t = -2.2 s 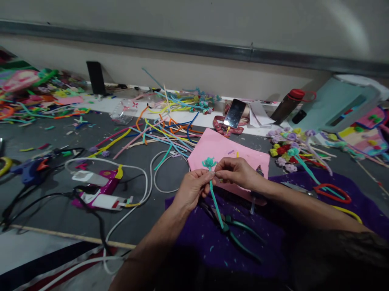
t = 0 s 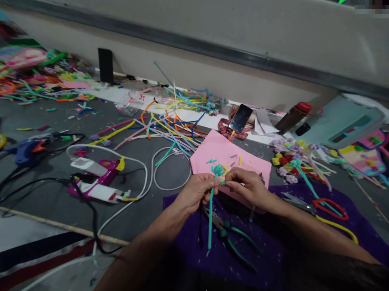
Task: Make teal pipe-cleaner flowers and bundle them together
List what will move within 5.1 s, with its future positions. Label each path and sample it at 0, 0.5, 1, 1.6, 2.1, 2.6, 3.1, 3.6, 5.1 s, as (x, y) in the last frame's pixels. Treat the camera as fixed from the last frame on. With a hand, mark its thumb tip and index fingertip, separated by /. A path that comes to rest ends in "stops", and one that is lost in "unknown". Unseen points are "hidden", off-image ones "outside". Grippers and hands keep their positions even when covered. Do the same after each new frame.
blue hot glue gun: (258, 195) (258, 195) (258, 195) (258, 195) (259, 192) (289, 189) (268, 199) (250, 196) (265, 194)
left hand: (221, 179)/(217, 190) (225, 189)/(218, 196) (226, 190)/(220, 198) (224, 180)/(219, 189) (224, 179)/(218, 187) (223, 177)/(218, 184) (223, 179)/(218, 186) stops
right hand: (228, 183)/(227, 186) (240, 177)/(236, 177) (237, 181)/(235, 181) (228, 183)/(225, 184) (268, 208)/(269, 195) (286, 198)/(280, 190) (273, 219)/(256, 211) (249, 210)/(239, 213) (263, 210)/(262, 203)

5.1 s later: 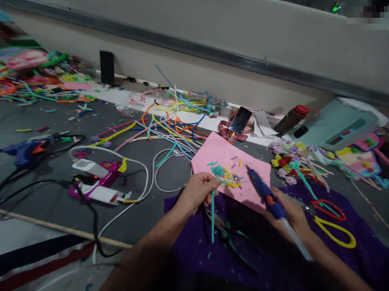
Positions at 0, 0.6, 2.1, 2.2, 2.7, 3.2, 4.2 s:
teal pipe-cleaner flower: (213, 192) (221, 201) (216, 206) (216, 206) (215, 199) (215, 198) (213, 201)
blue hot glue gun: (266, 195) (256, 196) stops
left hand: (223, 181)/(217, 189) (231, 191)/(225, 200) (228, 197)/(224, 206) (228, 197)/(224, 206) (227, 190)/(223, 200) (228, 191)/(227, 200) (230, 191)/(227, 199)
right hand: (264, 211)/(263, 204) (244, 201)/(238, 196) (237, 190)/(235, 189) (237, 190)/(235, 189) (244, 183)/(235, 176) (239, 185)/(230, 178) (232, 183)/(234, 185)

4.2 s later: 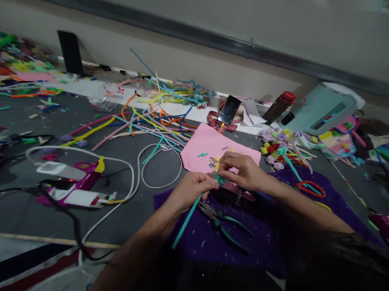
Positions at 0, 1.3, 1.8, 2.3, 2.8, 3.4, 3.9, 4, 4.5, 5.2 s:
teal pipe-cleaner flower: (202, 194) (210, 173) (228, 168) (259, 151) (247, 166) (236, 172) (232, 177) (232, 177) (240, 169) (251, 162)
left hand: (219, 183)/(217, 190) (209, 172)/(211, 165) (208, 171)/(209, 172) (194, 161)/(195, 160) (209, 168)/(208, 170) (226, 173)/(223, 170) (231, 168)/(223, 172) (229, 167)/(224, 172) (216, 162)/(213, 169) (212, 177)/(209, 177)
right hand: (220, 174)/(223, 176) (210, 175)/(212, 183) (230, 169)/(230, 175) (259, 146)/(256, 151) (248, 167)/(246, 174) (237, 174)/(237, 180) (232, 176)/(233, 184) (232, 176)/(234, 185) (240, 167)/(240, 175) (250, 161)/(251, 169)

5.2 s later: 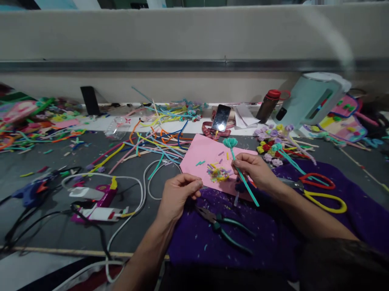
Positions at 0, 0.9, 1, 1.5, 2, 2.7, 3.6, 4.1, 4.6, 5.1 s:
teal pipe-cleaner flower: (236, 163) (231, 174) (233, 171) (232, 171) (226, 183) (220, 187) (214, 179) (220, 173) (221, 177) (215, 186)
left hand: (202, 182)/(200, 183) (197, 184)/(196, 183) (196, 181)/(194, 185) (192, 164)/(195, 156) (199, 174)/(199, 162) (217, 181)/(217, 179) (217, 179)/(215, 179) (219, 185)/(217, 186) (218, 180)/(218, 175) (213, 177)/(214, 182)
right hand: (234, 163)/(238, 170) (231, 177)/(236, 182) (233, 174)/(237, 180) (232, 173)/(235, 178) (225, 184)/(229, 189) (218, 189)/(221, 195) (217, 188)/(218, 184) (226, 179)/(225, 182) (223, 174)/(222, 184) (216, 188)/(214, 198)

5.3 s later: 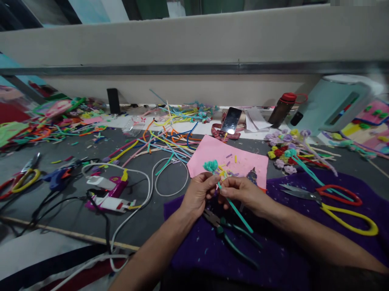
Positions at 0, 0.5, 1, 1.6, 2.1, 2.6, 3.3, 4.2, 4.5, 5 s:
teal pipe-cleaner flower: (221, 188) (220, 183) (220, 185) (222, 186) (221, 188) (219, 188) (219, 192) (220, 197) (222, 198) (224, 198)
left hand: (220, 177)/(216, 182) (220, 177)/(220, 181) (223, 179)/(221, 185) (224, 176)/(222, 182) (226, 177)/(221, 185) (223, 176)/(219, 181) (227, 182)/(220, 186) (230, 190)/(227, 197) (230, 192)/(231, 198) (231, 192)/(234, 201)
right hand: (221, 191)/(223, 198) (226, 179)/(225, 183) (228, 175)/(222, 176) (230, 176)/(225, 178) (229, 177)/(223, 177) (227, 178)/(224, 180) (225, 178)/(227, 184) (241, 175)/(227, 166) (241, 196)/(226, 174) (241, 202)/(227, 179)

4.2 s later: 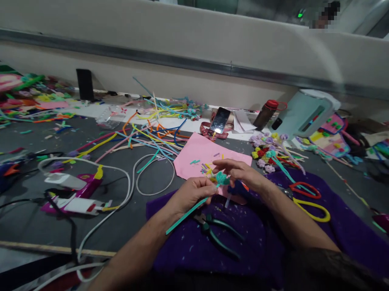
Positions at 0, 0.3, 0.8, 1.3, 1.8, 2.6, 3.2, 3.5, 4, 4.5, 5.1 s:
teal pipe-cleaner flower: (208, 195) (210, 196) (212, 196) (212, 194) (210, 182) (215, 179) (212, 181) (212, 181) (211, 181) (212, 181) (215, 179)
left hand: (218, 189)/(215, 195) (218, 190)/(219, 196) (219, 190)/(221, 198) (219, 187)/(221, 195) (211, 174)/(213, 182) (204, 174)/(209, 165) (210, 177)/(213, 174) (210, 178)/(213, 174) (212, 179)/(214, 176) (212, 178)/(215, 173) (215, 180)/(216, 171)
right hand: (229, 174)/(215, 164) (229, 193)/(215, 173) (229, 199)/(216, 177) (227, 188)/(219, 169) (218, 176)/(213, 180) (221, 178)/(223, 186) (218, 184)/(216, 184) (219, 184)/(213, 177) (217, 185)/(212, 182) (219, 182)/(214, 183) (220, 179)/(220, 184)

